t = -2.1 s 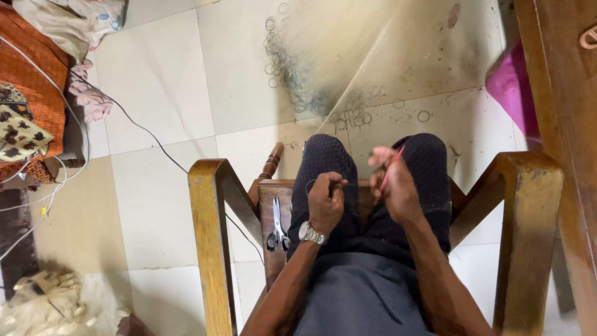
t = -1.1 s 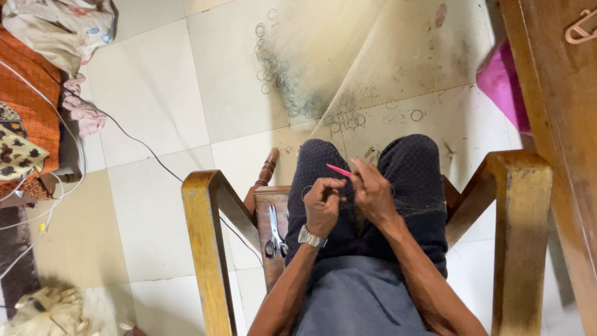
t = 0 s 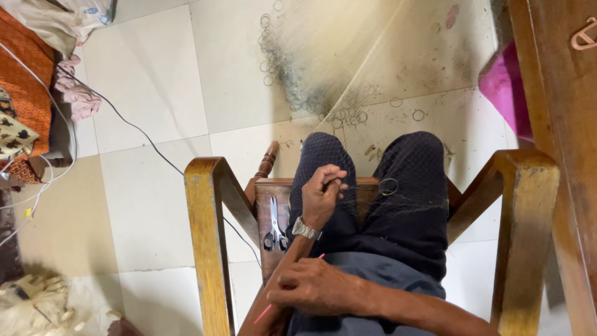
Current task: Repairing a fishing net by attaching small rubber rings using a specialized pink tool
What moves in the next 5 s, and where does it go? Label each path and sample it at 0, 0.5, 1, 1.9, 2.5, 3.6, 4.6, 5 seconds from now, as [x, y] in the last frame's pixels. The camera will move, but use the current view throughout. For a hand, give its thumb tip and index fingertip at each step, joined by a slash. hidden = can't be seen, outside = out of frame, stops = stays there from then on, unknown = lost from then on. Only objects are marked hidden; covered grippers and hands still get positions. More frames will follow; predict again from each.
pink netting needle: [285, 293] [270, 306] [257, 307] [390, 140] [362, 176] [361, 178] [347, 152] [378, 152]
translucent fishing net: [342, 72] [342, 74] [341, 73] [340, 71] [340, 66] [338, 68] [329, 68] [341, 66]
left hand: [337, 179]/[339, 171] [342, 185]/[342, 173] [351, 189]/[344, 176] [347, 174]/[332, 170] stops
right hand: [284, 295]/[271, 297] [274, 300]/[265, 307] [256, 301]/[251, 307] [390, 140]/[383, 135] [371, 183]/[364, 175] [371, 182]/[365, 177] [357, 151]/[345, 146] [385, 153]/[384, 154]

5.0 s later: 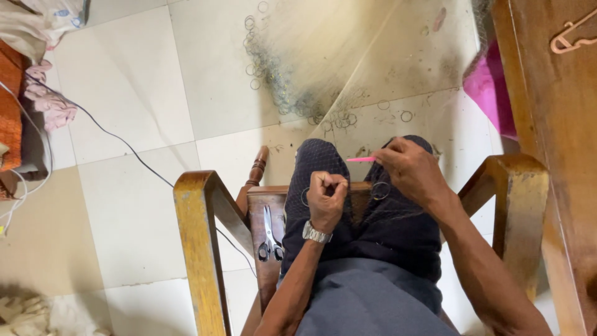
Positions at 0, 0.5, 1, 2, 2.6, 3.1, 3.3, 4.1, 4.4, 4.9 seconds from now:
pink netting needle: [371, 159] [360, 181] [328, 239] hidden [346, 294] [325, 326] [354, 239] [347, 186] [333, 197] [422, 306]
left hand: [344, 180]/[332, 185] [345, 180]/[331, 184] [343, 183]/[331, 183] [333, 201]/[333, 203] [339, 197]/[340, 199] [342, 201]/[344, 203] [338, 198]/[339, 202] [324, 179]/[326, 184] [331, 179]/[333, 183] [328, 196]/[339, 194]
right hand: [379, 159]/[378, 161] [362, 176]/[364, 177] [331, 232]/[331, 226] outside [351, 303]/[333, 295] [333, 319]/[317, 315] [366, 246]/[354, 242] [352, 188]/[351, 181] [332, 196]/[329, 197] [417, 311]/[413, 297]

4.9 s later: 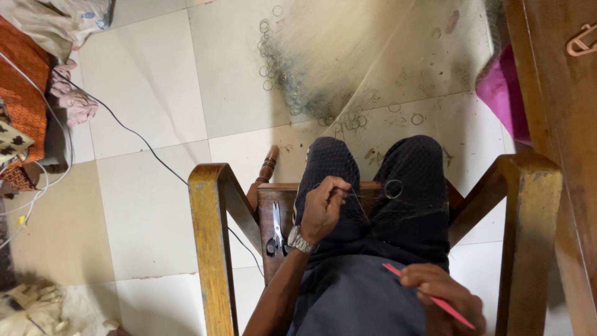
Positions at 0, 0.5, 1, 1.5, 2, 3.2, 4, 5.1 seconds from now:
pink netting needle: [429, 296] [537, 260] [539, 207] [291, 315] [389, 113] [363, 179] [336, 212] [267, 321]
translucent fishing net: [342, 75] [360, 75] [365, 74] [366, 71] [356, 72] [356, 71] [355, 72] [346, 77]
left hand: [338, 190]/[348, 188] [344, 199]/[352, 196] [345, 196]/[351, 194] [360, 183]/[356, 186] [352, 175]/[355, 182] [346, 163]/[352, 181] [350, 169]/[353, 179] [334, 180]/[338, 180]
right hand: [424, 301]/[420, 287] [553, 259]/[558, 260] [562, 206]/[563, 207] [298, 292]/[288, 299] [406, 123]/[389, 110] [371, 182]/[369, 177] [334, 223]/[326, 220] [278, 320]/[269, 315]

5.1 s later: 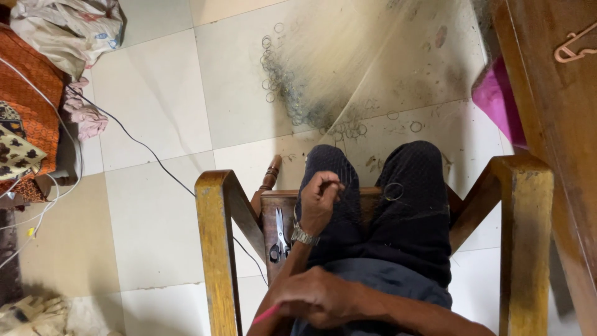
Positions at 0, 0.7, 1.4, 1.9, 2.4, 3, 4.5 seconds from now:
pink netting needle: [271, 312] [422, 211] [440, 198] [388, 242] [436, 190] [379, 228] [352, 224]
translucent fishing net: [343, 84] [374, 78] [366, 82] [373, 80] [360, 86] [344, 89] [319, 82]
left hand: [334, 182]/[338, 181] [340, 154]/[349, 152] [353, 207]/[356, 206] [355, 199]/[360, 194] [366, 220]/[363, 212] [371, 222]/[369, 208] [368, 228]/[378, 227]
right hand: [281, 310]/[272, 307] [417, 219]/[414, 216] [436, 205]/[433, 199] [391, 241]/[385, 240] [440, 197]/[434, 196] [384, 233]/[379, 226] [435, 205]/[435, 205]

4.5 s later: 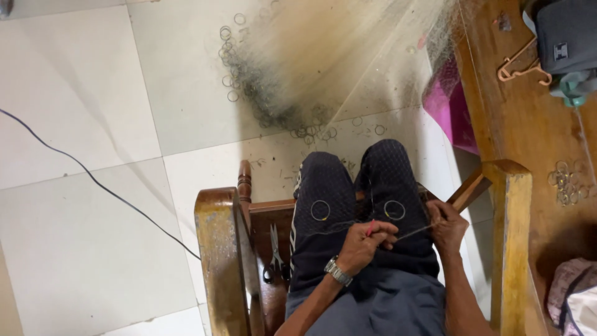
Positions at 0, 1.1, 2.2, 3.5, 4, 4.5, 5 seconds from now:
pink netting needle: [368, 232] [343, 244] [357, 236] [372, 244] [445, 227] [383, 237] [385, 227]
translucent fishing net: [319, 84] [327, 83] [327, 84] [354, 90] [369, 88] [376, 90] [361, 89]
left hand: [387, 235]/[397, 233] [361, 235]/[369, 230] [372, 244]/[381, 238] [387, 239]/[386, 228] [349, 231]/[345, 205] [327, 227]/[328, 226] [306, 239]/[306, 225]
right hand: [431, 206]/[430, 206] [427, 250]/[433, 252] [413, 249]/[412, 244] [378, 266]/[376, 268] [435, 243]/[434, 240] [392, 244]/[393, 242] [395, 243]/[394, 242]

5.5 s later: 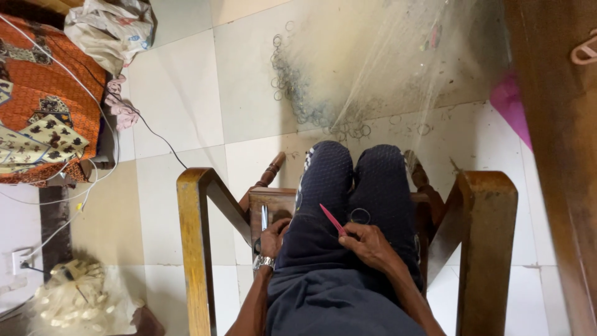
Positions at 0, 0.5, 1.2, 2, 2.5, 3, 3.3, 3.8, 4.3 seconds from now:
pink netting needle: [336, 223] [345, 221] [317, 238] [286, 280] [328, 200] [356, 161] [341, 169] [319, 184] [287, 267]
translucent fishing net: [356, 82] [358, 83] [334, 87] [320, 92] [322, 88] [330, 88] stops
left hand: [291, 224]/[291, 217] [287, 233]/[291, 231] [271, 231]/[274, 226] [322, 197]/[334, 198] [331, 187]/[331, 183] [330, 188]/[330, 184] [324, 188]/[324, 185] [325, 187]/[324, 185] [331, 187]/[332, 184]
right hand: [341, 241]/[341, 241] [349, 239]/[348, 240] [325, 244]/[324, 237] [300, 273]/[295, 269] [346, 210]/[333, 203] [360, 163]/[355, 166] [345, 166]/[343, 168] [320, 180]/[322, 180] [295, 251]/[292, 257]

